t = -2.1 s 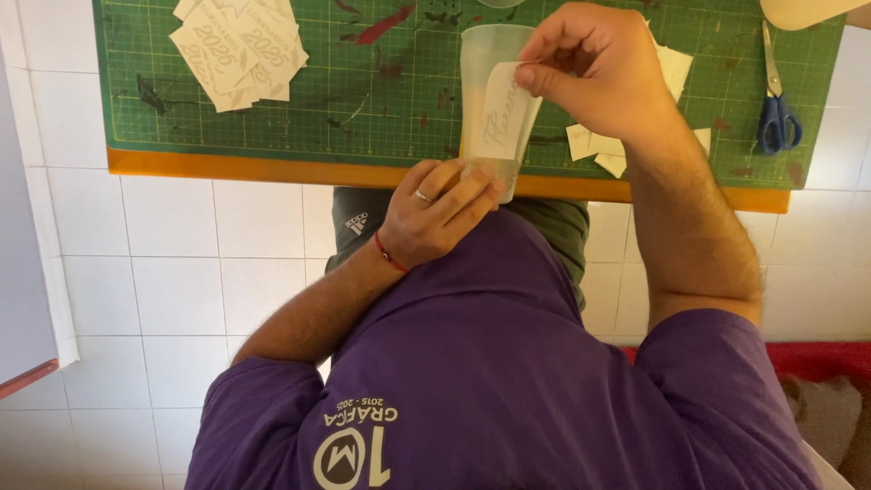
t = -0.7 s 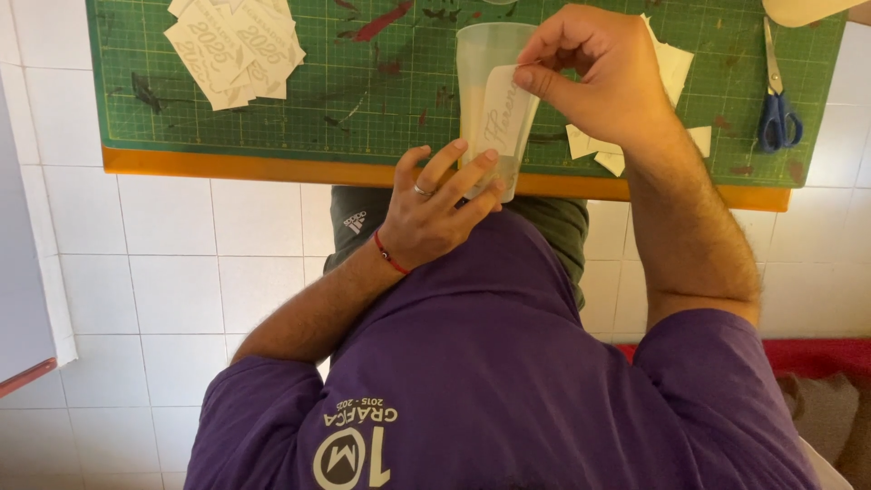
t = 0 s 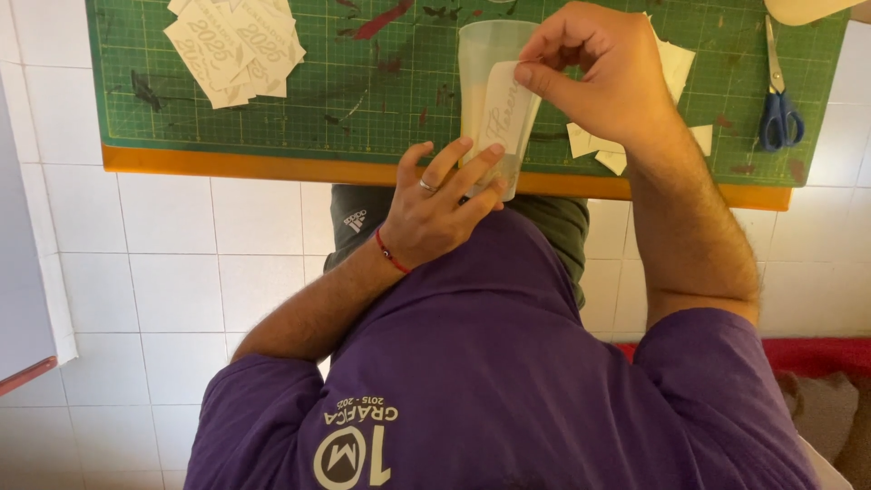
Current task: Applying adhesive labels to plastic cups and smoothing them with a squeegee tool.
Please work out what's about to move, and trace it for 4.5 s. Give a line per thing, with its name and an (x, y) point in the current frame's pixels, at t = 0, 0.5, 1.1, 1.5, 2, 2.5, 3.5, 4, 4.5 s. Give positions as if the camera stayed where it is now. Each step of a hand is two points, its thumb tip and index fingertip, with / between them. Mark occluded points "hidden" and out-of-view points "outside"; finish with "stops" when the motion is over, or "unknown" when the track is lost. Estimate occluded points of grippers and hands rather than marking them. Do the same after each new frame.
frosted plastic cup with gold lettering: (497, 105) (497, 106) (497, 104) (500, 107) (500, 107) (497, 108) (496, 108) (441, 85) (451, 95)
white name label strip: (506, 109) (508, 102) (508, 100) (507, 100) (507, 100) (508, 102) (506, 101) (448, 84) (464, 90)
yellow squeegee with black edge: hidden hidden hidden hidden hidden (481, 128) (481, 128) (481, 128) (543, 133)
left hand: (510, 191)/(491, 192) (508, 188)/(493, 192) (508, 184)/(496, 190) (510, 191)/(497, 188) (508, 190)/(498, 190) (506, 193)/(495, 198) (511, 201)/(505, 193) (456, 110)/(424, 42) (442, 88)/(433, 37)
right hand: (516, 67)/(530, 65) (513, 55)/(529, 51) (511, 52)/(529, 50) (500, 138)/(528, 12) (505, 112)/(523, 17) (493, 128)/(524, 11) (505, 135)/(512, 30) (517, 83)/(529, 37) (522, 143)/(541, 117)

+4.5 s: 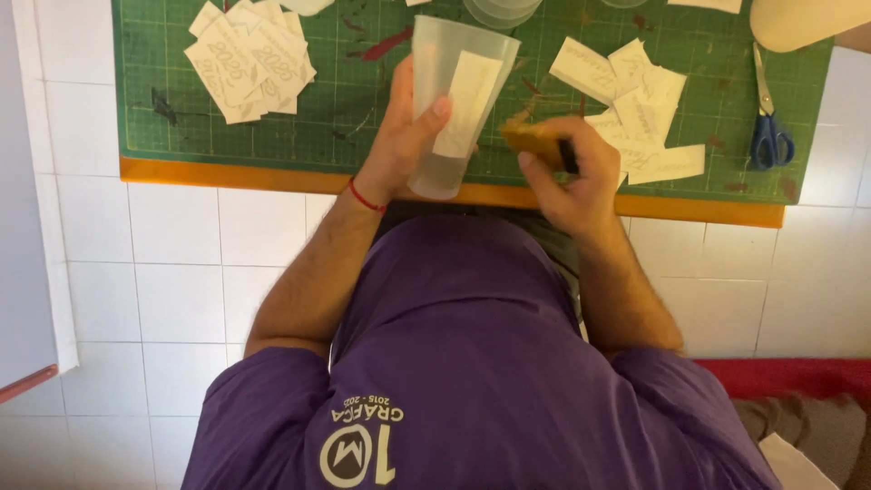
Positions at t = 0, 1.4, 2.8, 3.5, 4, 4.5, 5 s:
frosted plastic cup with gold lettering: (453, 109) (463, 110) (442, 108) (446, 112) (440, 110) (462, 136) (529, 179)
white name label strip: (465, 105) (484, 109) (460, 103) (458, 113) (452, 118) (470, 152) (523, 214)
yellow squeegee with black edge: (539, 143) (479, 133) (489, 153) (493, 83) (541, 78) (538, 124) (538, 124)
left hand: (445, 102)/(436, 55) (441, 97)/(435, 56) (413, 95)/(414, 53) (411, 99)/(424, 58) (405, 111)/(417, 62) (423, 137)/(442, 78) (496, 194)/(478, 156)
right hand: (521, 155)/(539, 130) (473, 131)/(493, 123) (497, 146)/(469, 145) (479, 72)/(498, 80) (532, 79)/(556, 44) (534, 124)/(542, 41) (539, 204)/(591, 71)

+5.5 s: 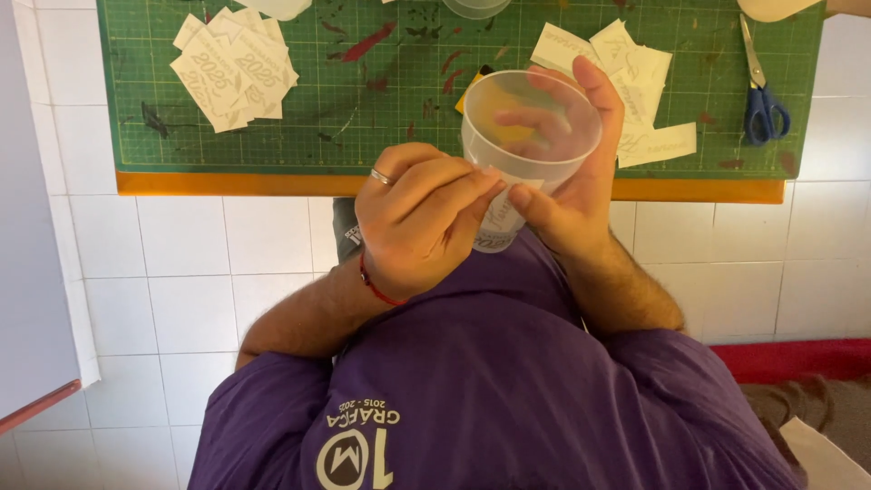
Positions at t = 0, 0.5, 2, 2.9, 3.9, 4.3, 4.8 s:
frosted plastic cup with gold lettering: (520, 157) (528, 153) (525, 169) (532, 166) (594, 107) (578, 113) (599, 99)
white name label strip: (508, 206) (509, 209) (529, 203) (519, 209) (518, 145) (519, 145) (513, 120)
left hand: (492, 172)/(493, 176) (487, 183)/(502, 183) (515, 189)/(510, 192) (476, 179)/(483, 213) (516, 153)/(505, 161) (512, 140)/(503, 137) (524, 150)/(512, 144)
right hand: (515, 192)/(580, 71) (515, 196)/(596, 85) (542, 202)/(585, 60) (580, 158)/(589, 49) (566, 184)/(602, 66) (579, 151)/(590, 63) (551, 169)/(630, 63)

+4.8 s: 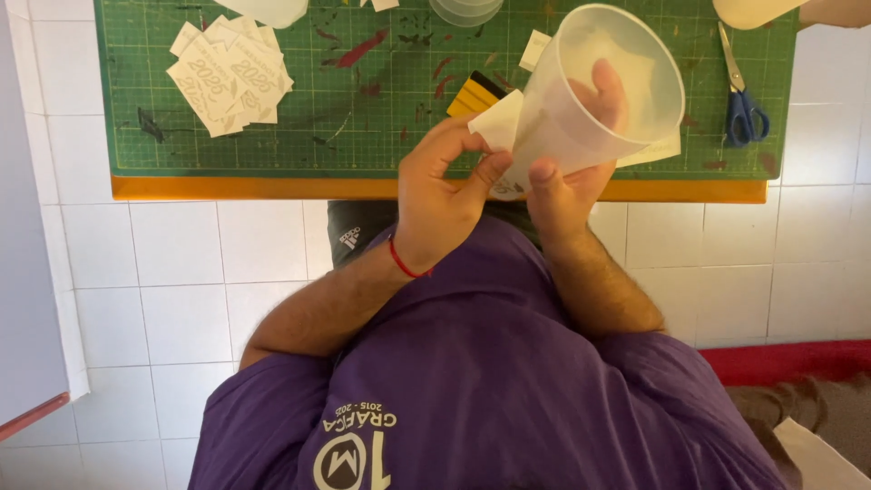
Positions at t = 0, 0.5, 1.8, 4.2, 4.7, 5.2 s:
frosted plastic cup with gold lettering: (581, 103) (570, 113) (567, 126) outside outside outside
white name label strip: (499, 124) (504, 138) (471, 115) hidden hidden hidden
yellow squeegee with black edge: (480, 103) (480, 103) (480, 103) (480, 103) (480, 103) (485, 123)
left hand: (510, 152)/(499, 147) (510, 145)/(507, 143) (461, 137)/(455, 102) outside outside (541, 146)/(474, 80)
right hand: (537, 170)/(609, 69) (577, 139)/(571, 71) (629, 124)/(520, 81) unknown

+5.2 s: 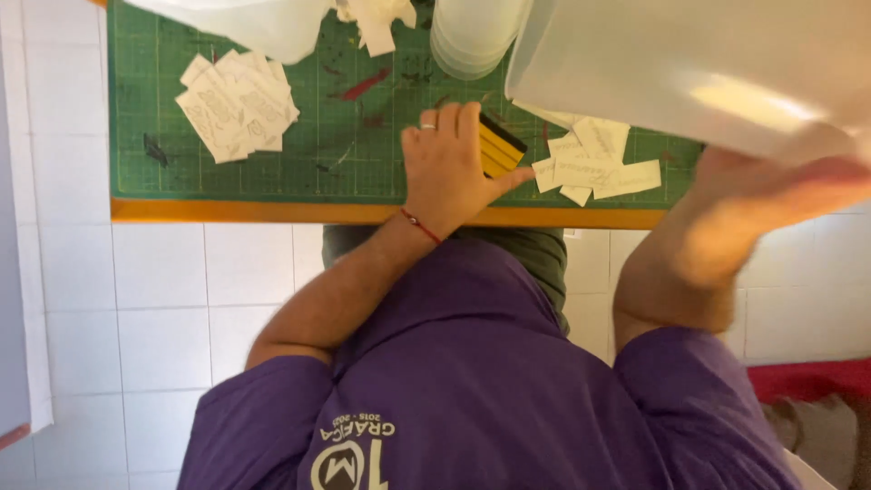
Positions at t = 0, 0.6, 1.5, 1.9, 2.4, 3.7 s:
yellow squeegee with black edge: (495, 147) (455, 170) stops
plain frosted plastic cup: (694, 68) (477, 151) (469, 155) stops
left hand: (536, 172)/(475, 110) (458, 207)/(451, 171) (441, 204)/(421, 191) (438, 206)/(421, 190) (291, 119)/(257, 97) (482, 194)/(471, 197)
right hand: (865, 178)/outside (461, 229)/(498, 204) (451, 231)/(507, 184) (478, 238)/(530, 184) (597, 176)/(618, 165) (509, 219)/(500, 179)

